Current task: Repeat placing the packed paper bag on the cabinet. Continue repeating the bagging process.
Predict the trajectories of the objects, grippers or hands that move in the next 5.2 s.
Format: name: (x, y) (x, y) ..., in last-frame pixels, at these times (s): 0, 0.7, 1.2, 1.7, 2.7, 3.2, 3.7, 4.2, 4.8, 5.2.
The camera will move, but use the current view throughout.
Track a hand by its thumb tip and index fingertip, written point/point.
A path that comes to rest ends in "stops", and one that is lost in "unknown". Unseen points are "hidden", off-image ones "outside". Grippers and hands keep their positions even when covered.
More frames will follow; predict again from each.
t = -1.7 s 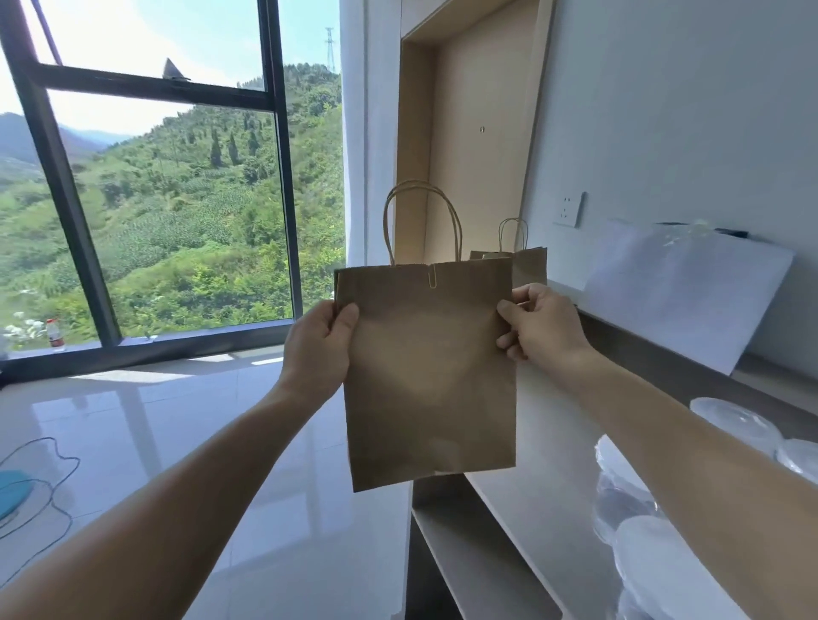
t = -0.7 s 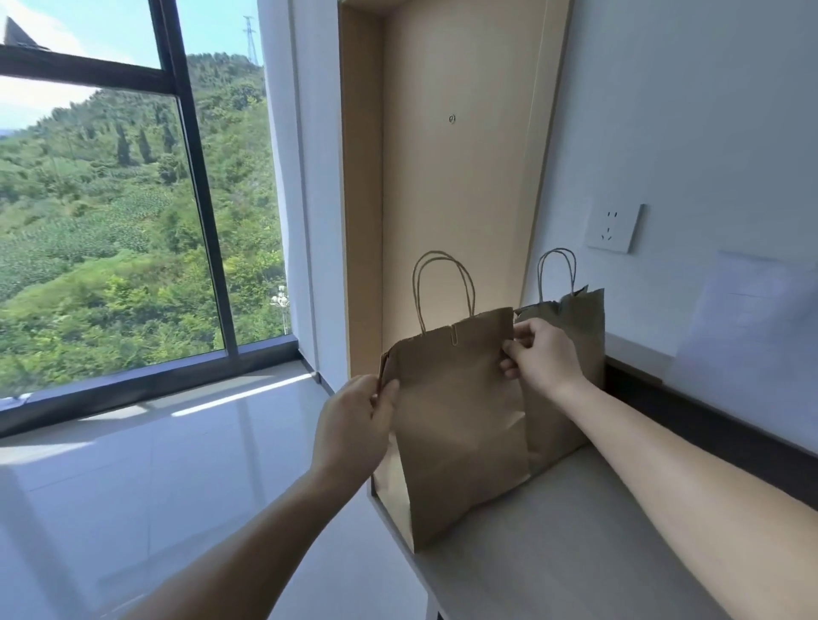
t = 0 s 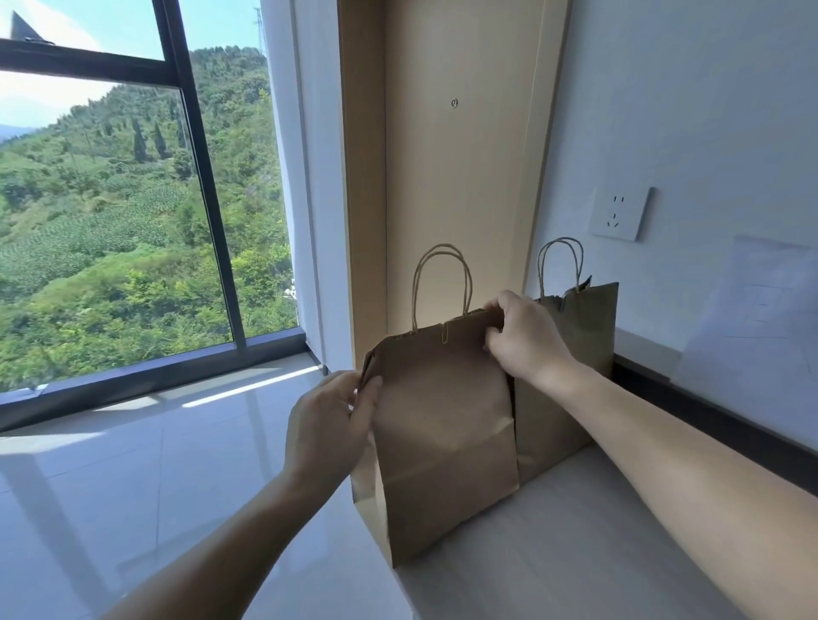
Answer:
left hand: (370, 377)/(366, 407) (401, 403)/(384, 313) (608, 553)/(578, 418) unknown
right hand: (493, 330)/(484, 313) (497, 350)/(503, 315) outside/(805, 583) unknown

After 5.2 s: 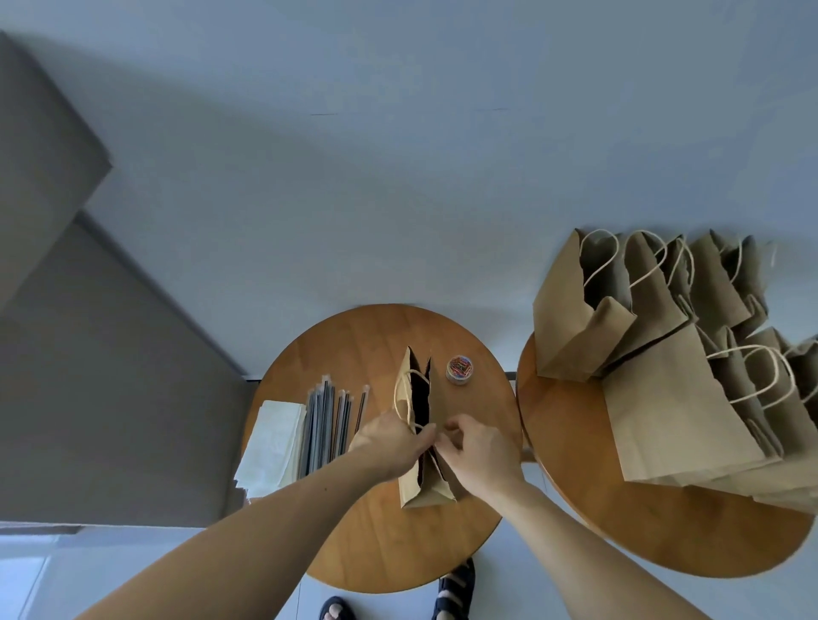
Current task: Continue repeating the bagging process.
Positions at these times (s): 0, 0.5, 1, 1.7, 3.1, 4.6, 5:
brown paper bag: (422, 432) (422, 428) (423, 418) (397, 429) stops
clear lidded plastic cup: outside outside outside outside outside outside (368, 286)
left hand: (436, 424)/(406, 418) (427, 436)/(401, 392) (361, 415)/(360, 425) (387, 472)/(380, 395) outside outside (303, 302)/(293, 248)
right hand: (432, 428)/(443, 421) (428, 437)/(432, 420) (472, 419)/(479, 421) (431, 445)/(449, 410) outside outside (334, 303)/(352, 222)

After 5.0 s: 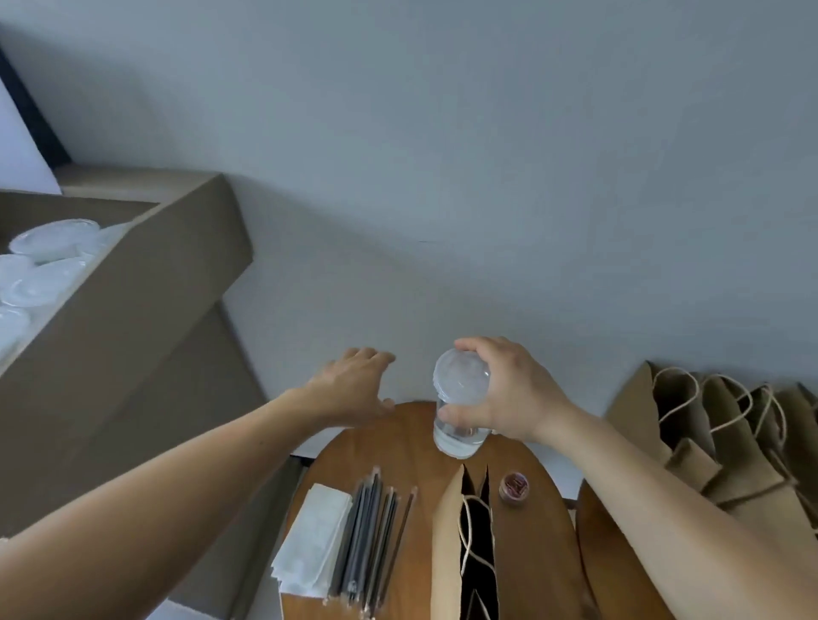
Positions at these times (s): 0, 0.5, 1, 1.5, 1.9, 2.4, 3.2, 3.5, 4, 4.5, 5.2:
brown paper bag: (465, 550) (465, 550) (482, 577) (476, 562) (485, 560) (484, 569) (473, 569) stops
clear lidded plastic cup: (461, 399) (482, 447) (482, 495) (483, 555) (472, 560) (450, 584) (471, 570) hidden hidden hidden hidden
left hand: (394, 400)/(391, 349) (468, 595)/(451, 520) (445, 536)/(443, 562) (439, 535)/(438, 556) (431, 555)/(436, 563) (425, 571)/(426, 569) (429, 563)/(433, 495) (378, 483)/(377, 454) (298, 506)/(299, 491) (291, 518)/(291, 508) (305, 515)/(299, 507)
right hand: (438, 413)/(453, 339) (461, 465)/(485, 401) (474, 539)/(468, 451) (500, 604)/(453, 521) (471, 593)/(469, 514) (459, 594)/(451, 535) (463, 493)/(471, 482) (400, 467)/(406, 442) (331, 510)/(338, 522) (340, 522)/(340, 540) (340, 521)/(343, 510)

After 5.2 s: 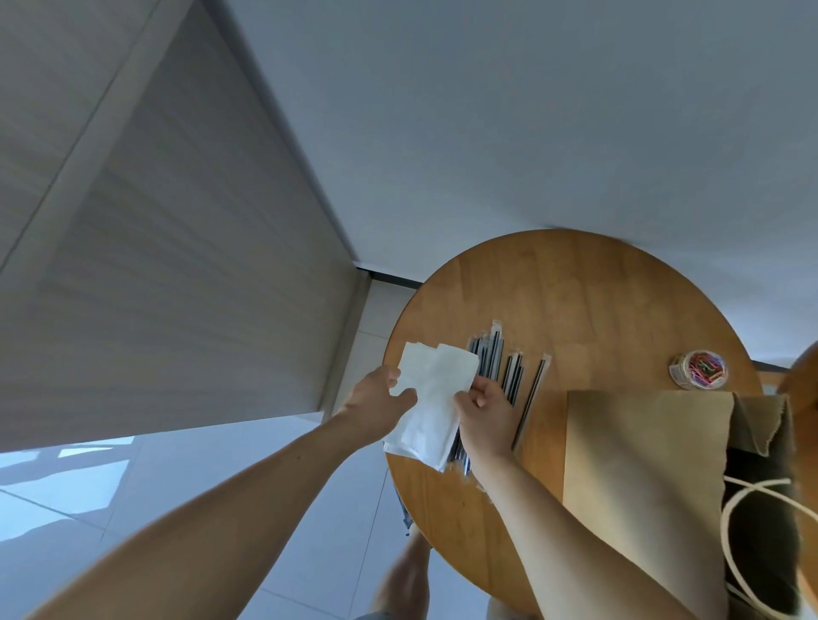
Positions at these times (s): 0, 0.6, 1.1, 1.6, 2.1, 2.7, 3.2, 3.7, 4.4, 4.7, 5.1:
white paper napkin: (431, 403) (429, 401) (421, 405) (420, 407) (416, 405) (429, 406) (457, 391) (593, 377) hidden hidden outside
wrapped black straw: (529, 407) (529, 407) (529, 407) (529, 407) (529, 407) (527, 413) (499, 390) (593, 385) hidden hidden outside
left hand: (413, 388)/(399, 369) (404, 393)/(393, 374) (393, 400)/(385, 384) (394, 400)/(384, 382) (411, 389)/(402, 365) (422, 384)/(422, 383) (442, 370)/(450, 376) (567, 333)/(566, 326) outside outside (700, 556)/(682, 429)
right hand: (456, 392)/(460, 380) (452, 383)/(452, 381) (435, 386)/(454, 359) (450, 370)/(448, 369) (434, 365)/(433, 358) (526, 417)/(537, 419) (488, 396)/(494, 389) (561, 354)/(604, 348) outside outside outside

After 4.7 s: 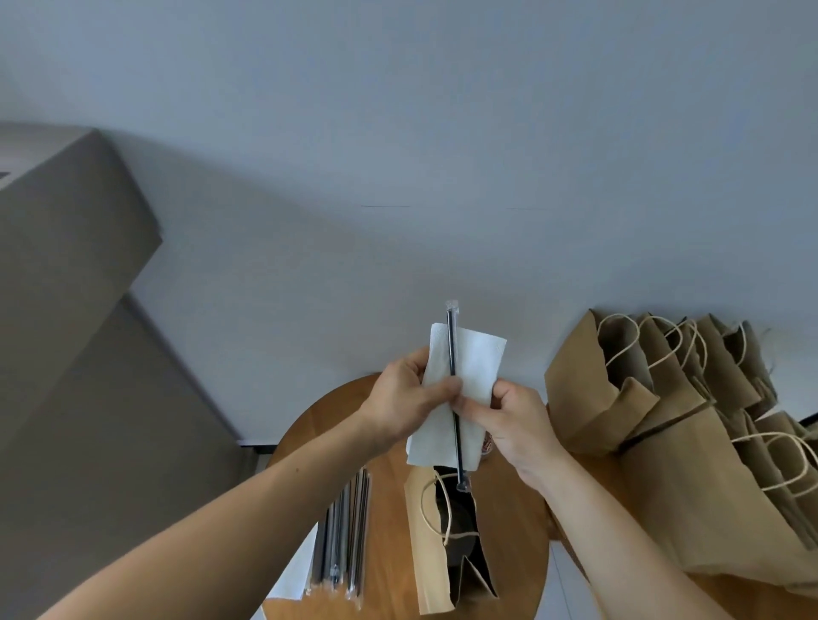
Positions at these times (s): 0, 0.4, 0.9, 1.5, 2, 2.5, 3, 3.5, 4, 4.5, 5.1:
brown paper bag: (449, 537) (449, 537) (466, 530) (477, 521) (470, 526) (474, 521) (446, 528) (448, 516) (453, 512) stops
white paper napkin: (456, 396) (477, 366) (483, 423) (449, 489) (451, 523) (460, 511) (460, 511) hidden hidden hidden hidden
wrapped black straw: (456, 396) (475, 360) (482, 419) (439, 503) (443, 504) (461, 507) (461, 507) hidden hidden hidden hidden
left hand: (461, 380)/(458, 363) (415, 527)/(413, 465) (424, 511)/(425, 530) (428, 523)/(439, 541) (423, 530)/(422, 537) (428, 488)/(432, 506) (452, 520)/(449, 492) (424, 511)/(430, 525) (441, 508)/(431, 503) (444, 478)/(436, 488) (445, 460)/(433, 467)
right hand: (451, 398)/(454, 392) (470, 366)/(474, 368) (481, 426)/(486, 426) (447, 519)/(437, 516) (459, 522)/(462, 517) (491, 420)/(498, 424) (488, 485)/(491, 519) (478, 495)/(457, 519) (452, 526)/(445, 531) (477, 481)/(494, 486) (494, 436)/(496, 449)

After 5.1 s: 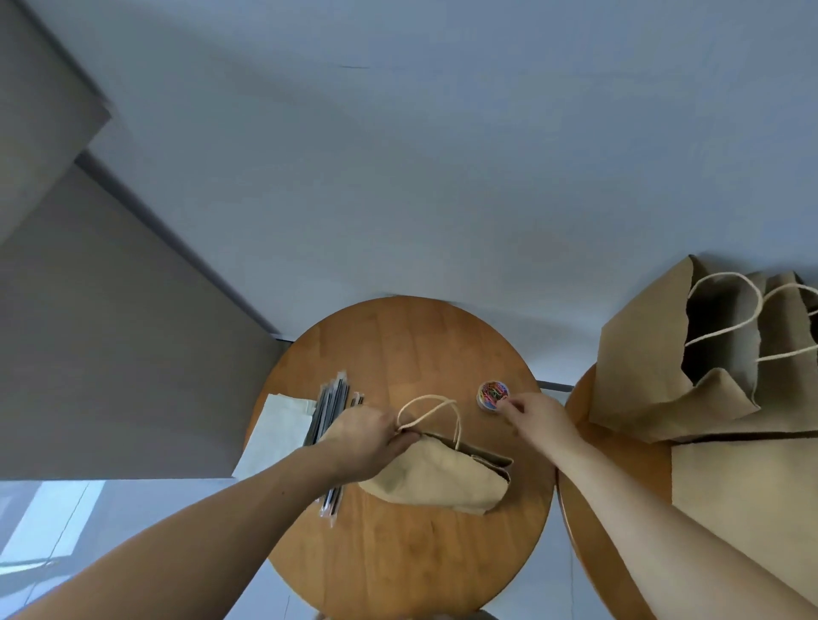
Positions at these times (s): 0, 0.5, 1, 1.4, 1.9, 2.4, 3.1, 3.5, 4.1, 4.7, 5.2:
brown paper bag: (437, 473) (443, 466) (443, 462) (440, 465) (432, 475) (421, 494) (417, 493) (422, 493) (416, 494) (433, 479) (405, 501)
red paper clip: hidden hidden hidden (491, 378) (465, 440) (413, 460) (412, 461) (415, 463) (411, 473) stops
left hand: (418, 426)/(407, 427) (417, 424)/(402, 430) (419, 420)/(405, 427) (418, 423)/(405, 430) (419, 425)/(406, 433) (425, 448)/(400, 457) (421, 439)/(410, 448) (419, 439)/(414, 447) (410, 451)/(410, 420) (372, 469)/(373, 453) (335, 454)/(337, 463)
right hand: (499, 402)/(498, 416) (498, 394)/(496, 402) (495, 390)/(493, 399) (490, 380)/(488, 371) (475, 436)/(467, 425) (434, 441)/(431, 434) (432, 440)/(423, 437) (423, 448)/(432, 447) (449, 455)/(450, 448) (485, 490)/(490, 474) (482, 474)/(478, 480)

